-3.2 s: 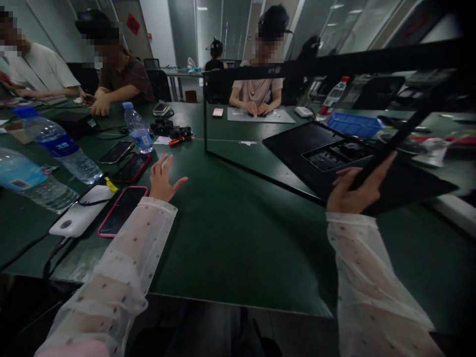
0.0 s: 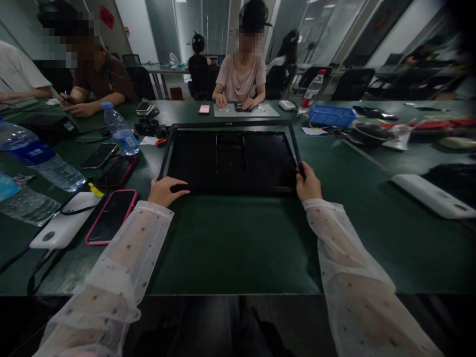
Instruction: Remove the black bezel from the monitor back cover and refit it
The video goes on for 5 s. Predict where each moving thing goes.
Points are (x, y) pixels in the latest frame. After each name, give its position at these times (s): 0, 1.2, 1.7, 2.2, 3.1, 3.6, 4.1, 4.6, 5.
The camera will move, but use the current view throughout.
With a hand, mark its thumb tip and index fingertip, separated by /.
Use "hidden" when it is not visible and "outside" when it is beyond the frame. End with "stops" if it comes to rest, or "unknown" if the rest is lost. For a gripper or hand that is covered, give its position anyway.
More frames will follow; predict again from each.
black monitor bezel: (232, 154) (233, 160) (231, 162) stops
left hand: (188, 191)/(187, 185) (170, 178)/(166, 174) (166, 179)/(163, 175) (167, 178)/(163, 176) (166, 177)/(163, 175) (165, 177)/(165, 174) stops

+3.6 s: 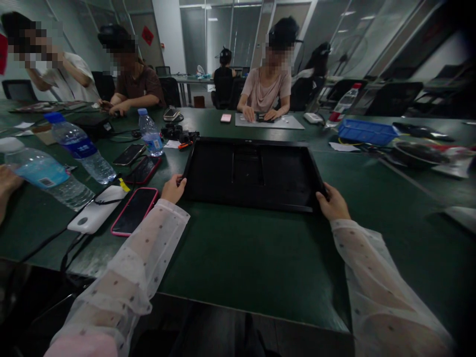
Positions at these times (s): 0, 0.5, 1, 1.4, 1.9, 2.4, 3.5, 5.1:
left hand: (184, 179)/(184, 177) (183, 181)/(184, 175) (186, 180)/(184, 174) (185, 182)/(185, 175) (186, 181)/(183, 174) (196, 181)/(193, 172) (203, 201)/(204, 192) (185, 179)/(185, 177)

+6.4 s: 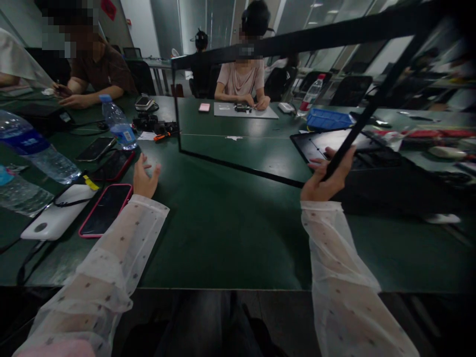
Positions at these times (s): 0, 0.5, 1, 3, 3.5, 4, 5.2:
black monitor bezel: (279, 111) (228, 158) (223, 171) (237, 134) (245, 114) (243, 136) (230, 162)
black monitor back cover: (372, 171) (372, 171) (372, 171) (373, 169) hidden hidden (229, 163)
left hand: (160, 166)/(143, 152) (161, 175)/(162, 172) (163, 181)/(163, 176) (177, 176)/(171, 175) (171, 172)/(165, 170) (176, 177)/(170, 173) (166, 173)/(162, 165)
right hand: (324, 164)/(352, 141) (291, 174)/(295, 162) (284, 182)/(283, 172) (368, 200)/(408, 210) unknown

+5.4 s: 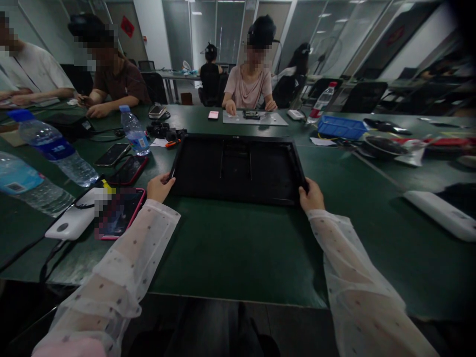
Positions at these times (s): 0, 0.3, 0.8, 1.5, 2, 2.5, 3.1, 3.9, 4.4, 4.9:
black monitor bezel: (237, 168) (235, 168) (236, 168) (235, 169) (236, 169) (237, 168) (235, 167) (362, 169) hidden hidden
black monitor back cover: (237, 170) (235, 170) (236, 170) (234, 171) (236, 171) (238, 170) (238, 169) (362, 171) (366, 174) (366, 174)
left hand: (174, 179)/(172, 175) (172, 177)/(170, 176) (174, 176)/(173, 176) (172, 176)/(171, 173) (195, 188)/(193, 182) (197, 191)/(197, 182) (182, 175)/(178, 183) (165, 175)/(155, 184) (168, 175)/(157, 185) (165, 174)/(161, 174)
right hand: (298, 188)/(301, 178) (299, 188)/(301, 177) (298, 188)/(300, 177) (294, 181)/(298, 176) (297, 185)/(300, 177) (295, 183)/(299, 173) (292, 183)/(299, 169) (362, 207)/(404, 210) unknown

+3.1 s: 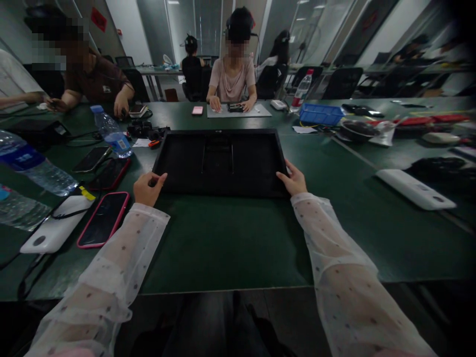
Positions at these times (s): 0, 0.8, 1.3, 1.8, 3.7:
black monitor bezel: (220, 162) (337, 153) hidden hidden (228, 128)
black monitor back cover: (220, 164) (333, 155) (336, 158) stops
left hand: (165, 175)/(162, 183) (148, 176)/(138, 186) (151, 176)/(140, 186) (148, 174)/(143, 175) (149, 171)/(137, 160)
right hand: (274, 172)/(281, 159) (339, 189)/(374, 188) unknown

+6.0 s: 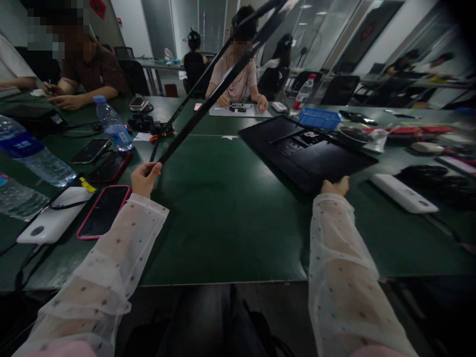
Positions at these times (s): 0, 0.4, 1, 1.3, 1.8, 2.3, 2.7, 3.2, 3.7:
black monitor bezel: (219, 79) (246, 114) (226, 154) (225, 156) (224, 157) (225, 158) (225, 159) stops
left hand: (162, 161)/(157, 166) (170, 171)/(165, 170) (180, 182)/(174, 179) (182, 185)/(176, 182) (170, 173)/(164, 165) (162, 172)/(162, 169) (165, 174)/(162, 173) (165, 174)/(162, 170) (159, 172)/(157, 171)

